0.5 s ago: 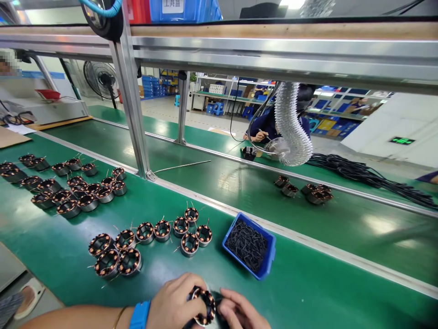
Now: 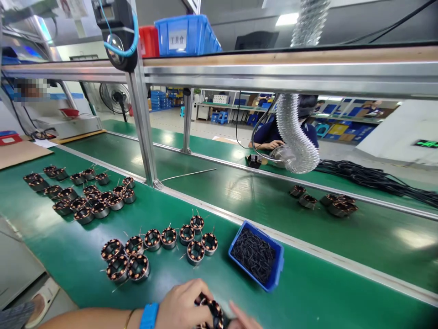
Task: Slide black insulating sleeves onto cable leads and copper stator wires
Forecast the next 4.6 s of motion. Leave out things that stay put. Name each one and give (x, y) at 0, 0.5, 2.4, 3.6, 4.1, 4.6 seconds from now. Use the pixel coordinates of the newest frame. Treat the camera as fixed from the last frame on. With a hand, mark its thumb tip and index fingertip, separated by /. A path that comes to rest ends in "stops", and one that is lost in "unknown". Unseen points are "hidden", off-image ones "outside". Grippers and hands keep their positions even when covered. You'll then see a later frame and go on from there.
copper-wound stator: (211, 315) outside outside outside outside hidden
copper-wound stator: (196, 251) (196, 261) (208, 306) (212, 319) stops
copper-wound stator: (209, 243) (209, 243) (209, 243) (212, 277) (211, 278) (210, 283)
left hand: outside (194, 279)/(199, 274) outside/(213, 318) (217, 291)/(221, 284) (218, 291)/(220, 283) (217, 300)/(214, 291)

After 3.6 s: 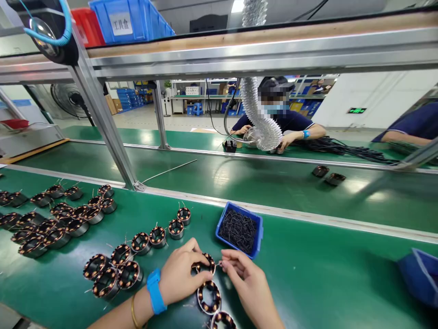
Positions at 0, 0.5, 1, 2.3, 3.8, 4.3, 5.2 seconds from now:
copper-wound stator: (204, 265) (203, 265) (202, 270) (201, 278) stops
copper-wound stator: (176, 228) (176, 228) (176, 228) (196, 247) (194, 246) (238, 269) (238, 269)
copper-wound stator: (184, 216) (184, 216) (184, 216) (184, 216) (184, 216) (184, 217) (199, 246)
left hand: (210, 276)/(212, 269) (211, 276)/(212, 267) (211, 284)/(208, 277) (202, 257)/(206, 254) (204, 251)/(203, 251) (188, 232)/(192, 222) (205, 259)/(196, 254)

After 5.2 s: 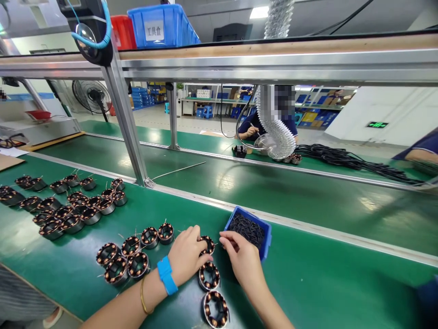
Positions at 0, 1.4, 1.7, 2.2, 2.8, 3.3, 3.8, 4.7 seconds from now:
copper-wound stator: (206, 246) (205, 247) (206, 245) (215, 248) stops
copper-wound stator: (166, 232) (166, 232) (166, 232) (170, 231) (184, 242) stops
left hand: (211, 259)/(203, 253) (209, 257)/(203, 254) (215, 256)/(208, 250) (176, 242)/(172, 237) (182, 252)/(183, 251) stops
right hand: (223, 237)/(218, 237) (219, 252)/(208, 252) (233, 240)/(228, 231) (219, 232)/(218, 226) (192, 224)/(188, 221) (190, 223)/(187, 221) (190, 224)/(186, 222) (194, 226)/(186, 226)

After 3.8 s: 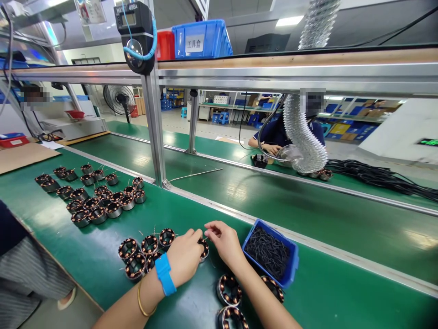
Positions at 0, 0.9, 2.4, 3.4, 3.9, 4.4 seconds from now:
copper-wound stator: (229, 291) (229, 291) (229, 291) (223, 279) hidden hidden
copper-wound stator: (236, 260) (236, 260) (236, 260) (231, 259) (245, 176) (257, 178)
copper-wound stator: (202, 249) (202, 249) (214, 250) hidden hidden hidden
left hand: (200, 258)/(200, 257) (200, 259)/(199, 258) (210, 260)/(214, 264) (219, 271)/(224, 265) (252, 179)/(248, 174) (273, 236)/(272, 235)
right hand: (208, 231)/(204, 228) (212, 233)/(203, 231) (261, 275)/(242, 263) (336, 307)/(319, 286) unknown

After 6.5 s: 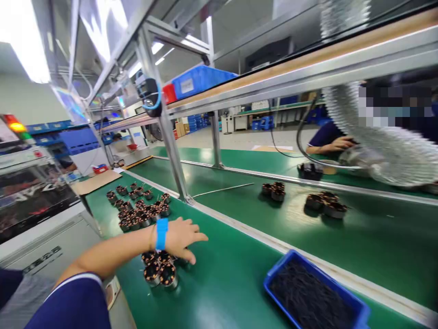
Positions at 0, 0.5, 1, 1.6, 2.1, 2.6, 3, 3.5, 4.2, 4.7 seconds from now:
copper-wound stator: (191, 252) (195, 253) (219, 244) stops
copper-wound stator: (173, 255) (177, 257) (199, 258) (205, 257) (205, 257) (205, 257) (205, 257) (204, 253) (239, 316) outside
copper-wound stator: (168, 275) (171, 278) (197, 282) outside outside outside outside outside stops
left hand: (196, 265)/(208, 238) (174, 300)/(179, 244) (206, 312)/(208, 287) outside outside outside outside (213, 271)/(209, 264) (234, 318)/(248, 311) outside

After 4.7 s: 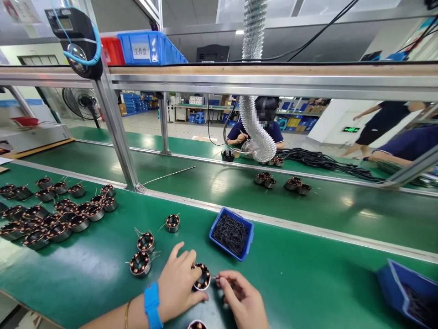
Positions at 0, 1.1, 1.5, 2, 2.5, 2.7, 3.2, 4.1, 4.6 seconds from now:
copper-wound stator: (172, 223) (172, 223) (178, 230) (193, 259) (192, 262) (193, 262) (194, 262) (193, 261) (194, 265)
copper-wound stator: (201, 277) (199, 288) stops
left hand: (211, 303)/(200, 281) (203, 289)/(202, 257) (185, 241)/(181, 236) (193, 269)/(193, 271) (193, 269)/(192, 272) (194, 270)/(193, 273) (194, 270)/(193, 273) (192, 269)/(193, 272) (196, 276)/(198, 275)
right hand: (220, 277)/(217, 277) (236, 278)/(223, 265) (228, 233)/(225, 232) (217, 245)/(214, 251) (206, 255)/(205, 256) (206, 255)/(205, 257) (201, 259)/(196, 263) (198, 258)/(192, 258) (215, 240)/(211, 240)

